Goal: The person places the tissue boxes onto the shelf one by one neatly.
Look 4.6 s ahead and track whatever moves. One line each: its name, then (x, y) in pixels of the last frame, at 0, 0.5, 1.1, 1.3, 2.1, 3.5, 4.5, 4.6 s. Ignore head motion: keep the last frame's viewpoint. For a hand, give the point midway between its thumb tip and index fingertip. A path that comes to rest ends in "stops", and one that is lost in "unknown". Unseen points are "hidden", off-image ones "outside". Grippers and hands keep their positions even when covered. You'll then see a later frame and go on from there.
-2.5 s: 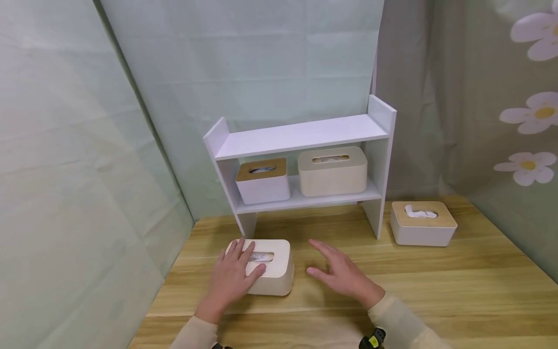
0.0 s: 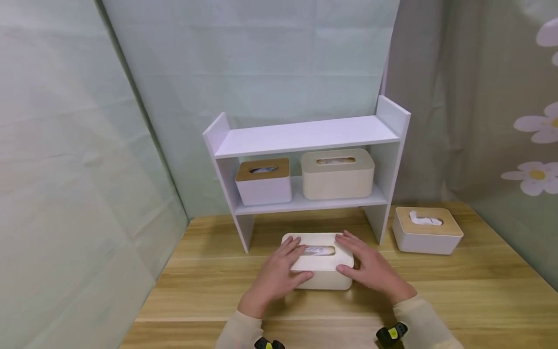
cream tissue box: (318, 260) (321, 258) (321, 258) (321, 258) (320, 258) (322, 257) (326, 244) (327, 242)

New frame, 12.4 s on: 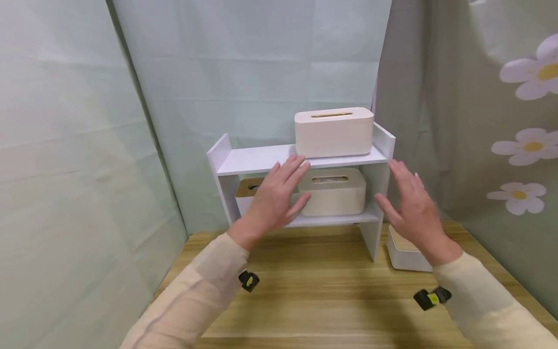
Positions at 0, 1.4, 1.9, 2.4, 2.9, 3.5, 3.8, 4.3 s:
white tissue box with wooden lid: (408, 250) (417, 248) (416, 247) (416, 250) (414, 259) (407, 268) (395, 271) (372, 274)
left hand: (301, 179) (389, 277) (395, 274) (399, 276) (400, 280) (394, 290) (382, 294) (356, 296)
right hand: (376, 180) (419, 231) (416, 233) (415, 236) (412, 244) (405, 253) (394, 256) (370, 260)

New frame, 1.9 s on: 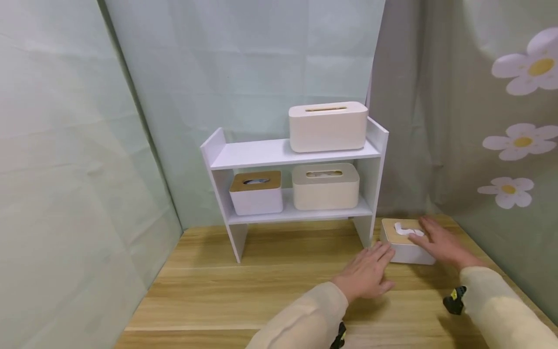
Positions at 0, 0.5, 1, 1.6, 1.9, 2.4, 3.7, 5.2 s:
white tissue box with wooden lid: (408, 241) (408, 244) (405, 252) (399, 262) (387, 264) (364, 267) (313, 269) (308, 271)
left hand: (387, 268) (391, 269) (391, 273) (386, 283) (374, 287) (349, 289) (300, 269) unknown
right hand: (408, 227) (407, 231) (404, 238) (397, 247) (387, 250) (363, 253) unknown

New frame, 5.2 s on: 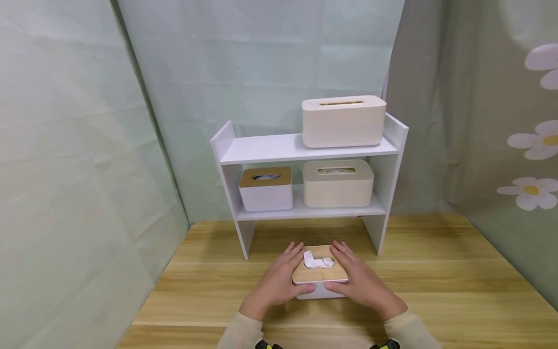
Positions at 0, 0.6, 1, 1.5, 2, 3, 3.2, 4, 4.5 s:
white tissue box with wooden lid: (320, 271) (321, 272) (321, 271) (321, 268) (321, 268) (322, 257) (323, 256) (323, 253) (310, 237)
right hand: (319, 266) (321, 266) (322, 263) (322, 260) (320, 265) (324, 256) (325, 253) (327, 246) (315, 230)

